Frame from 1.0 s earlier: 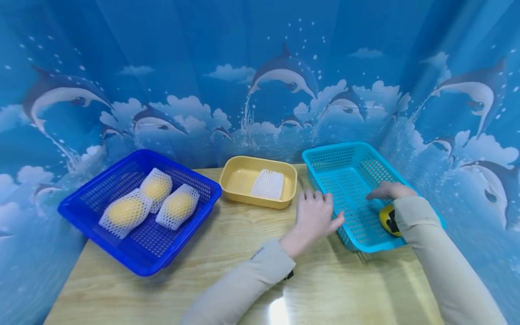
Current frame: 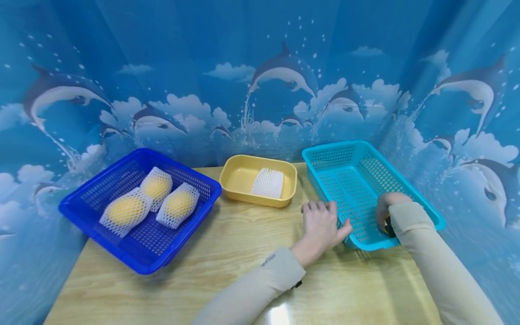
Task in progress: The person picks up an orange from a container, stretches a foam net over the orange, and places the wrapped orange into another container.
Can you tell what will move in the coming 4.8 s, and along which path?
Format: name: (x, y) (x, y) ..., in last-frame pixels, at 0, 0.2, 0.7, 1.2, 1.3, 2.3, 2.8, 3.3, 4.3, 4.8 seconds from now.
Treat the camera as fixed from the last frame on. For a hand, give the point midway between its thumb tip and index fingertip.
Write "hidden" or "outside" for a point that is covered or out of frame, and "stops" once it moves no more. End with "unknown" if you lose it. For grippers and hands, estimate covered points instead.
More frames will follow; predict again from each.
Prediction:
yellow orange: (389, 221) (388, 221) (382, 206) (372, 192) (369, 190) (324, 221) (298, 249) (284, 270) (280, 258) (275, 258)
left hand: (339, 213) (338, 212) (338, 214) (338, 217) (337, 219) (303, 242) (290, 257) (278, 259) stops

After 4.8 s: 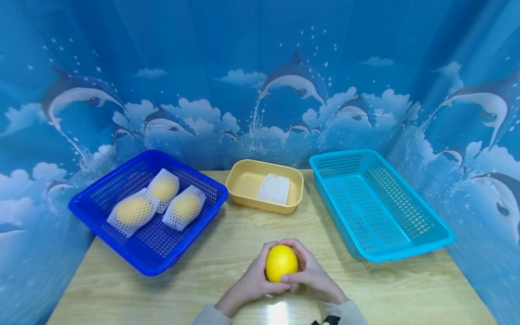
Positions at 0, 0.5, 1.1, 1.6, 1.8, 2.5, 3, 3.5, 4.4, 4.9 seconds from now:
right hand: (280, 260) (283, 251) (287, 248) (290, 241) (291, 236) (288, 199) (282, 187) (275, 191) (278, 192) (279, 185)

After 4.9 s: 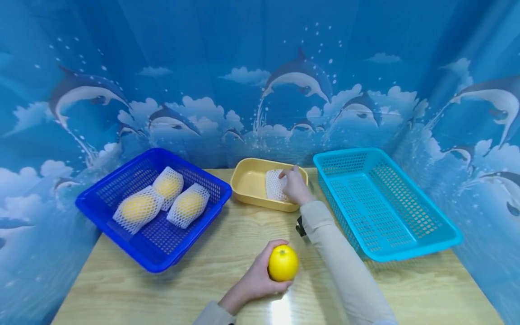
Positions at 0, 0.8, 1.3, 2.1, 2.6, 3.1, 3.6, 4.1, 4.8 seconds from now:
yellow orange: (284, 264) (283, 265) (282, 266) (280, 267) (281, 268) (281, 271) stops
white foam net: (277, 184) (279, 168) (279, 169) (285, 197) (281, 216) (276, 225) (278, 234) (269, 254) (271, 272)
left hand: (289, 264) (290, 264) (290, 266) (291, 266) (290, 265) (291, 268) (277, 251) (264, 241) (271, 247)
right hand: (283, 184) (294, 162) (292, 172) (290, 198) (284, 218) (281, 227) (282, 236) (279, 259) (274, 258)

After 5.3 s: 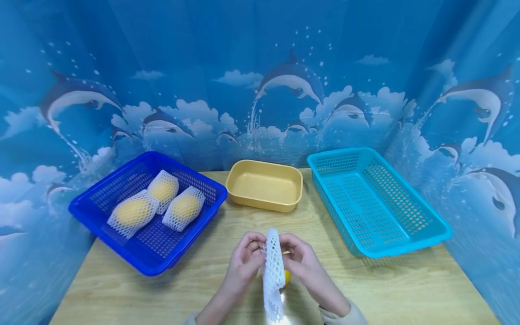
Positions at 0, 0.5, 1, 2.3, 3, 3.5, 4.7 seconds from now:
yellow orange: (280, 273) (280, 273) (280, 273) (280, 273) (277, 265) (276, 264) (270, 260)
white foam net: (273, 273) (269, 261) (269, 262) (277, 267) (278, 267) (276, 266) (271, 262)
left hand: (266, 250) (264, 250) (245, 252) (257, 250) (279, 264) (278, 265) (273, 260)
right hand: (271, 252) (275, 251) (283, 245) (286, 251) (286, 252) (285, 248) (278, 247)

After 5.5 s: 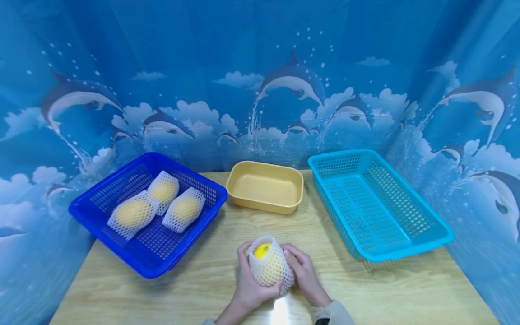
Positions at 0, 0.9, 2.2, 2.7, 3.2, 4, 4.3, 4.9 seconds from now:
yellow orange: (267, 261) (270, 255) (257, 259) (227, 260) (190, 245) (130, 220) (124, 219) (153, 226)
white foam net: (270, 265) (270, 263) (257, 265) (226, 266) (189, 251) (131, 223) (125, 222) (155, 228)
left hand: (269, 262) (266, 253) (257, 250) (229, 248) (191, 233) (131, 209) (126, 210) (154, 224)
right hand: (279, 249) (282, 251) (274, 257) (258, 245) (224, 224) (199, 224) stops

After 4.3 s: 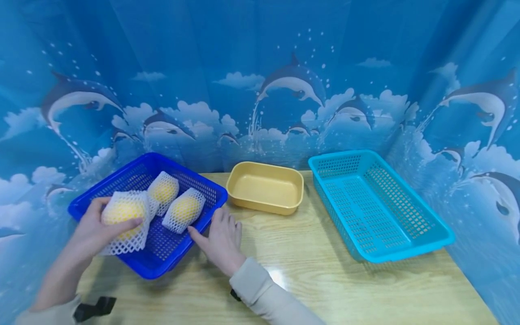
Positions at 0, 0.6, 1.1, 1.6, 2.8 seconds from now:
yellow orange: (124, 219) (153, 227) (159, 230) (162, 232) (164, 231)
white foam net: (125, 223) (155, 228) (161, 230) (164, 232) (166, 231)
left hand: (127, 211) (155, 225) (160, 228) (162, 229) (165, 231)

